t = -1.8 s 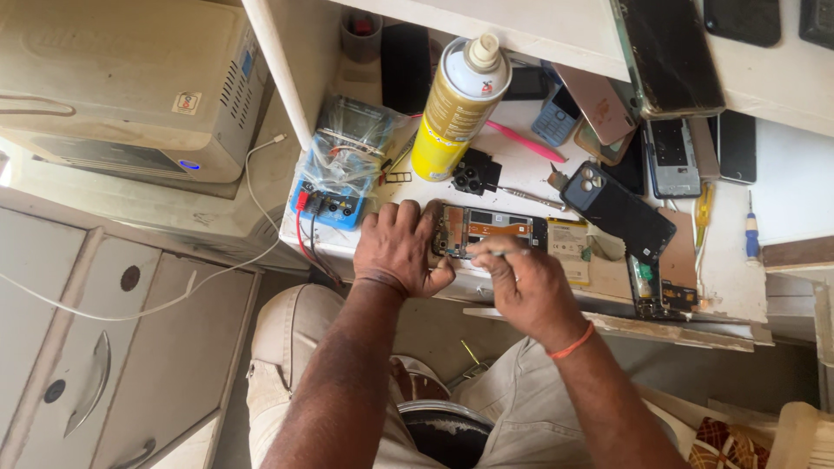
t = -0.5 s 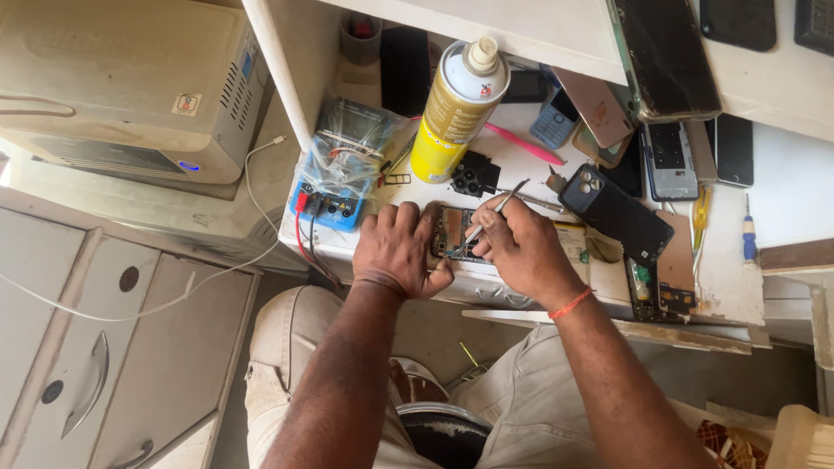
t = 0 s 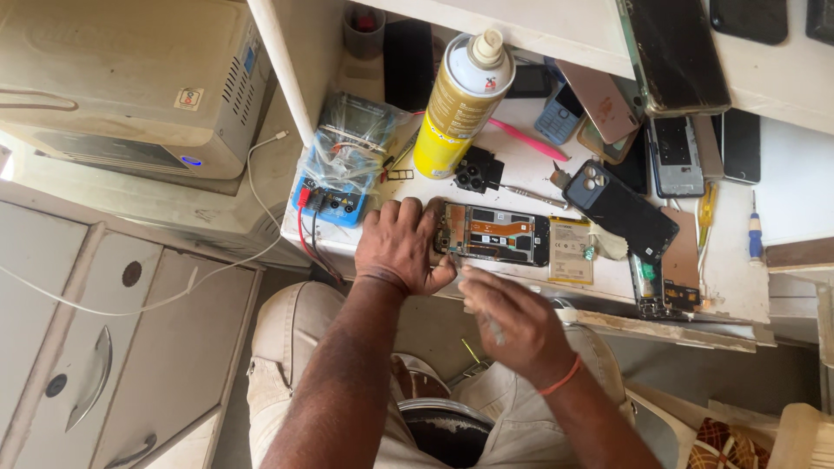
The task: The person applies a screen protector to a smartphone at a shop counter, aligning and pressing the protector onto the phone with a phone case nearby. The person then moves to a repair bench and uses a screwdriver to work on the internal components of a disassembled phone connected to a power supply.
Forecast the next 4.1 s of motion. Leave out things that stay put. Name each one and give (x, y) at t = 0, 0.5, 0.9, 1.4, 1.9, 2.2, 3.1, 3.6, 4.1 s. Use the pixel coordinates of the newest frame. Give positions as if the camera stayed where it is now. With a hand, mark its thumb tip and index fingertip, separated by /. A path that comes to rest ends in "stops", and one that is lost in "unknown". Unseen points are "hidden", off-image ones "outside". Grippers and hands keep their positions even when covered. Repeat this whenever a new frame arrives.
thin metal pry tool: (480, 302) (489, 311) (496, 299) (486, 290) (492, 284) (523, 285) (511, 267) (492, 293) (501, 296)
right hand: (476, 302)/(465, 284) (479, 315)/(478, 290) (500, 310)/(490, 286) (500, 305)/(490, 286) (514, 299)/(500, 281) (512, 286)/(503, 272) (494, 266)/(486, 261) (477, 289)/(472, 273) (492, 296)/(485, 275)

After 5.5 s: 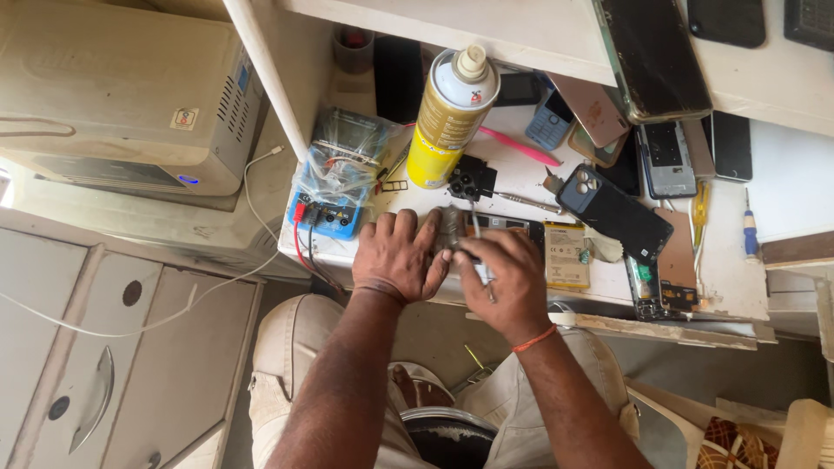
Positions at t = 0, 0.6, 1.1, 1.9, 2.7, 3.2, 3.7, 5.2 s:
thin metal pry tool: (482, 253) (486, 261) (486, 226) (539, 219) (511, 251) (526, 230) (525, 229) (512, 193)
right hand: (464, 256)/(468, 240) (472, 259)/(473, 246) (480, 236)/(475, 225) (519, 222)/(517, 205) (496, 246)/(496, 238) (504, 226)/(504, 229) (503, 227)/(504, 231) (502, 187)/(504, 203)

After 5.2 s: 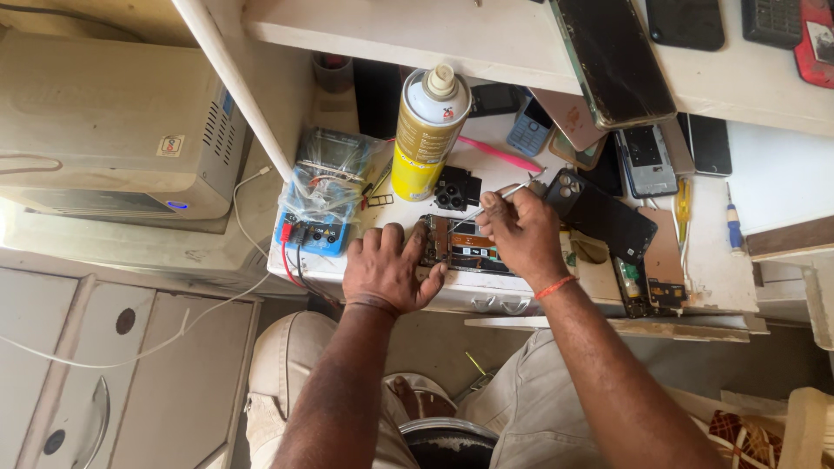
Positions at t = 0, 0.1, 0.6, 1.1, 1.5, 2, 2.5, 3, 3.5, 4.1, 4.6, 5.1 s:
thin metal pry tool: (495, 201) (494, 200) (482, 185) (492, 193) (479, 179) (473, 176) (460, 176) (481, 184) (486, 187) (473, 259) (481, 220) (456, 216)
right hand: (485, 196)/(489, 211) (482, 195)/(487, 208) (469, 185)/(476, 195) (479, 189)/(479, 196) (464, 171)/(467, 184) (455, 163)/(464, 182) (447, 168)/(449, 186) (487, 163)/(478, 179) (481, 181)/(474, 191) (455, 265)/(465, 255) (469, 226)/(472, 219) (456, 221)/(458, 216)

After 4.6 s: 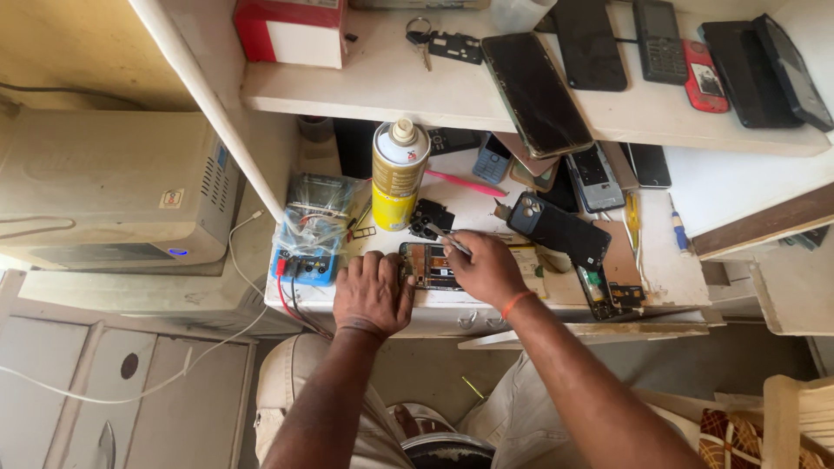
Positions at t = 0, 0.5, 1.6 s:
thin metal pry tool: (455, 242) (433, 241) (469, 254)

